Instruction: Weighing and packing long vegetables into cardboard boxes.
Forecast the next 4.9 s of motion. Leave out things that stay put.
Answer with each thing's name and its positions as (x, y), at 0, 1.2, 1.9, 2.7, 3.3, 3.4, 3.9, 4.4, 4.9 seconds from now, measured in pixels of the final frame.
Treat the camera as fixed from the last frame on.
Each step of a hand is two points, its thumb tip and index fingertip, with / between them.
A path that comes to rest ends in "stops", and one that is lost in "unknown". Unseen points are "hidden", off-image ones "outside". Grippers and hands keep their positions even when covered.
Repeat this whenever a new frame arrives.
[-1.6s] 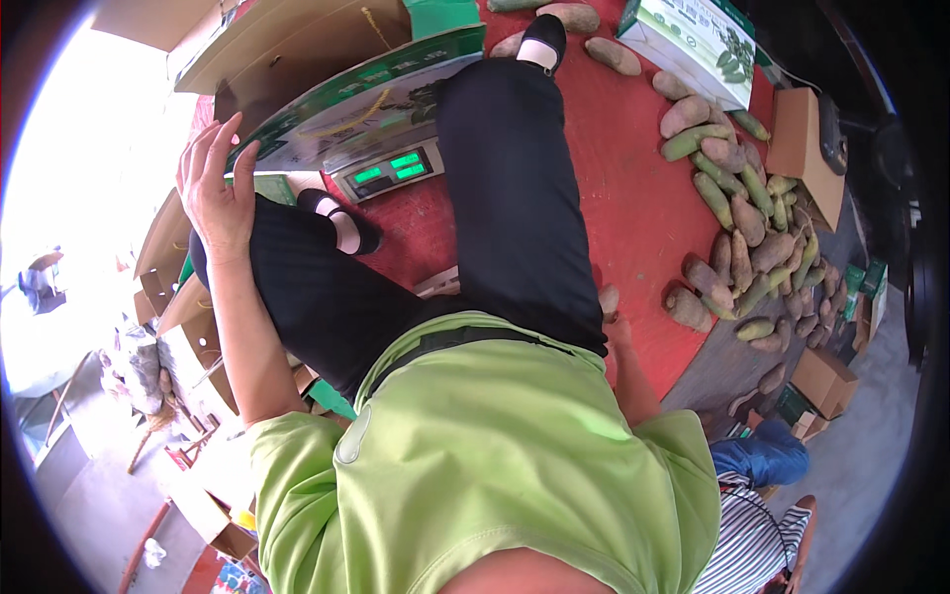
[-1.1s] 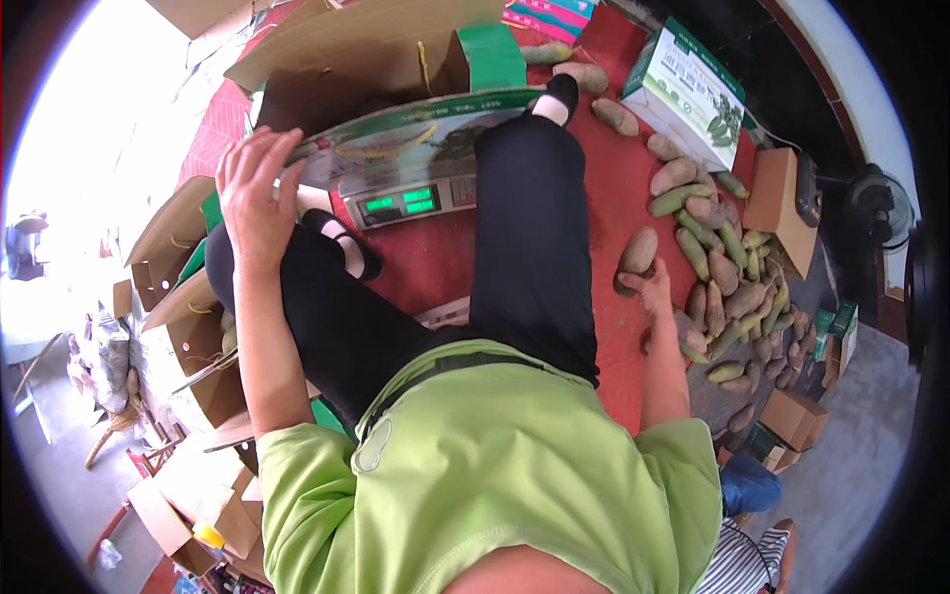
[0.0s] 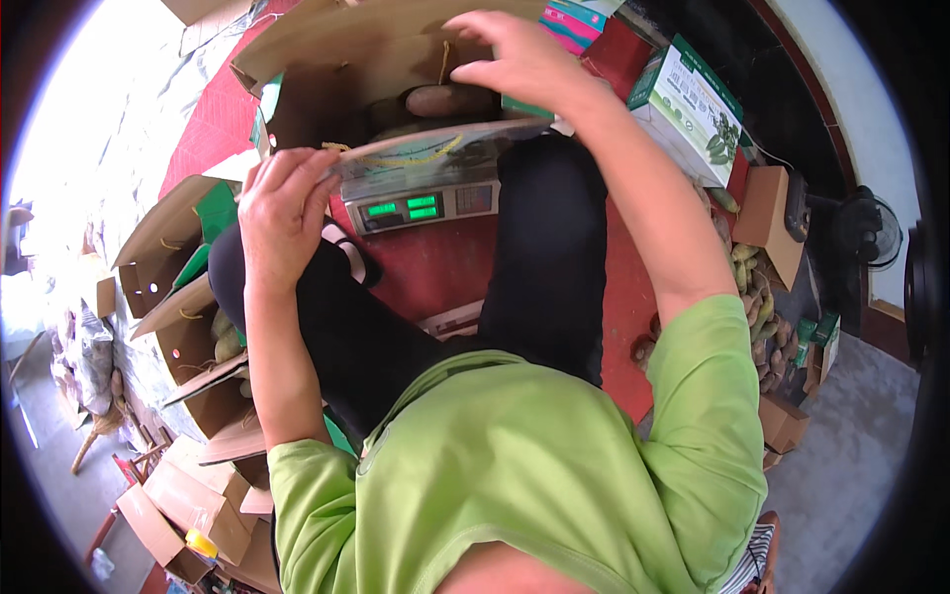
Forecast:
green and white cardboard gift box: (398, 92) (423, 129) (420, 122) (417, 112) (415, 121) (412, 123) (410, 129) (423, 129) (428, 120)
long green radish: hidden hidden hidden (651, 304) (420, 77) (372, 127) stops
left hand: (332, 178)/(333, 160) (324, 163)/(317, 126) (317, 159)/(309, 121) (310, 162)/(296, 130) (314, 152)/(306, 132) (313, 152)/(305, 133) (304, 149)/(294, 129) stops
right hand: (459, 72)/(453, 29) (547, 400)/(562, 383) (537, 403)/(550, 390) (657, 309)/(674, 288) (508, 24)/outside (531, 39)/(543, 12) (616, 274)/(618, 262) (603, 338)/(606, 332) (550, 382)/(558, 369)

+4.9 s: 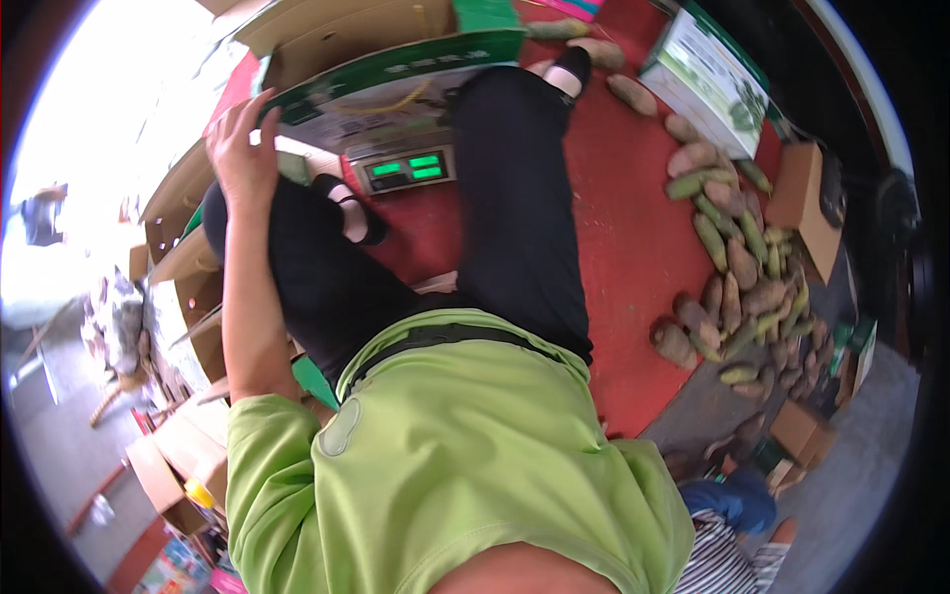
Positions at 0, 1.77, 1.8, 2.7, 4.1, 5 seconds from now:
long green radish: hidden hidden hidden outside (330, 78) (330, 78)
left hand: (274, 110)/(270, 90) (270, 118)/(263, 98) (274, 117)/(266, 98) (299, 124)/(293, 107) (255, 101)/(243, 89) (276, 94)/(258, 80)

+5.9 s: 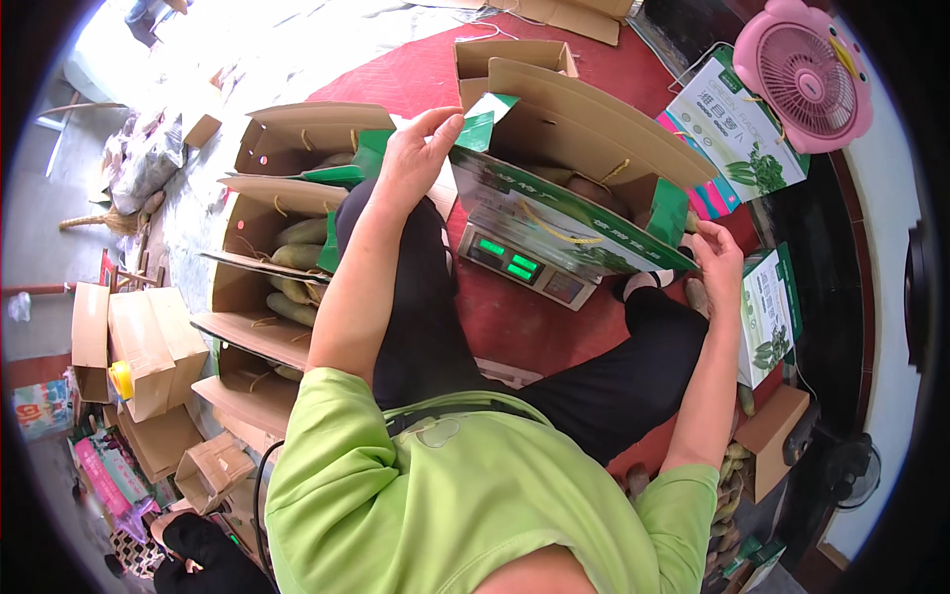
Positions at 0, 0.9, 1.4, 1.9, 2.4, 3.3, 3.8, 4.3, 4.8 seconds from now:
green and white cardboard gift box: (576, 181) (576, 181) (576, 181) (576, 181) (576, 181) (580, 181) (570, 180) (555, 158) (545, 54)
left hand: (460, 120)/(458, 113) (417, 115)/(423, 111) (389, 137)/(401, 125) (198, 320)/(186, 314) (246, 393)/(248, 403) (514, 200)/(526, 184) (521, 189)/(527, 189) (464, 153)/(468, 150) outside
right hand: (696, 236)/(697, 225) (694, 227)/(695, 215) (693, 225)/(694, 213) (701, 215)/(702, 204) (701, 213)/(700, 203) (718, 191)/(728, 171) (691, 175)/(700, 173) (677, 117)/(687, 116) outside

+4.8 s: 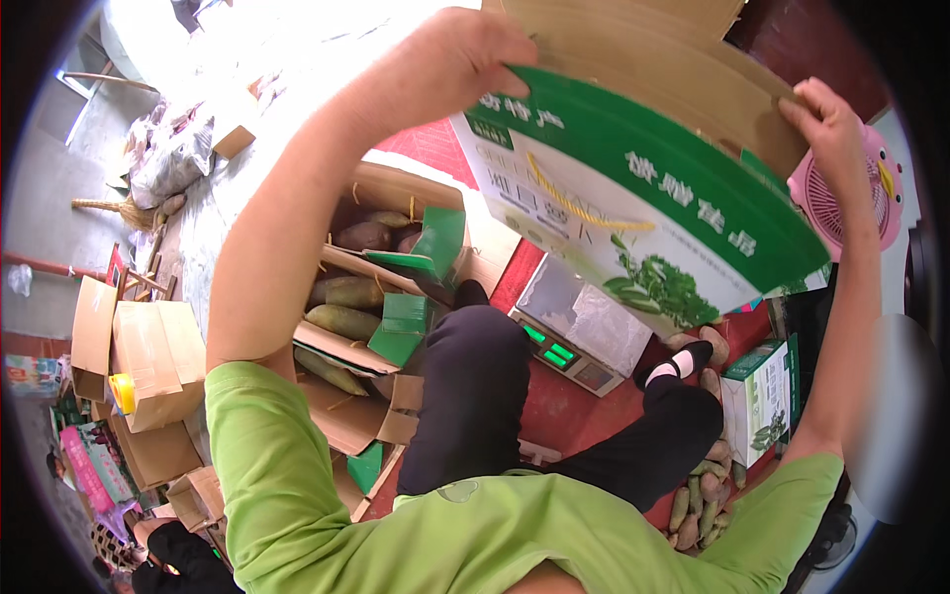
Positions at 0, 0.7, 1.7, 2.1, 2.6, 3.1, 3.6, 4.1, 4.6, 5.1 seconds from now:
green and white cardboard gift box: (641, 171) (432, 110) (404, 154) stops
green and white cardboard gift box: (760, 398) (760, 398) (760, 398) (760, 398) (760, 398) (760, 398) (760, 398) (772, 400) (781, 410) (776, 385)
left hand: (517, 89)/(520, 70) (328, 102)/(331, 100) (497, 243)/(511, 231) (626, 389)/(646, 376) (592, 364)/(600, 349) (584, 357)/(594, 341) (582, 354)/(591, 338) (584, 355)/(596, 339) (581, 357)/(591, 339) (590, 360)/(597, 343)
right hand: (785, 104)/(799, 112) (502, 33)/(514, 30) (612, 299)/(610, 286) (699, 343)/(699, 325) (645, 453)/(648, 451) (654, 437)/(657, 432) (722, 392)/(735, 387) (708, 385)/(738, 382) (704, 405)/(717, 404) (736, 362)/(754, 361)

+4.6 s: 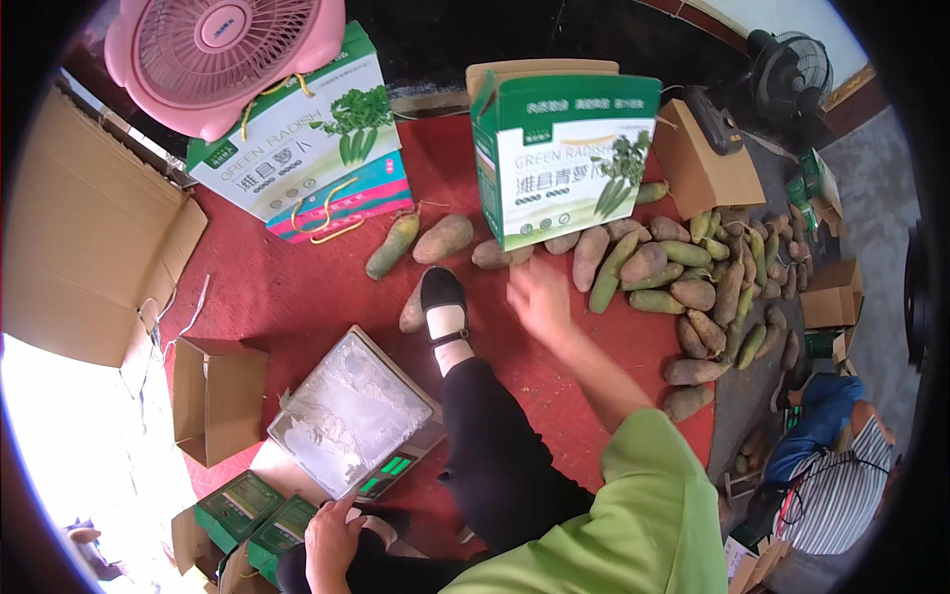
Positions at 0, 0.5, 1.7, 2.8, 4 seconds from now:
green and white cardboard gift box: (567, 153) (539, 131) (620, 175) (617, 160) (295, 454)
left hand: (364, 522)/(353, 497) (368, 517)/(359, 494) (366, 512)/(359, 489) (362, 526)/(352, 498) (336, 544)/(303, 525)
right hand: (512, 296)/(519, 272) (479, 208)/(487, 177) (674, 226)/(693, 215) (652, 175)/(653, 171) (211, 377)/(204, 354)

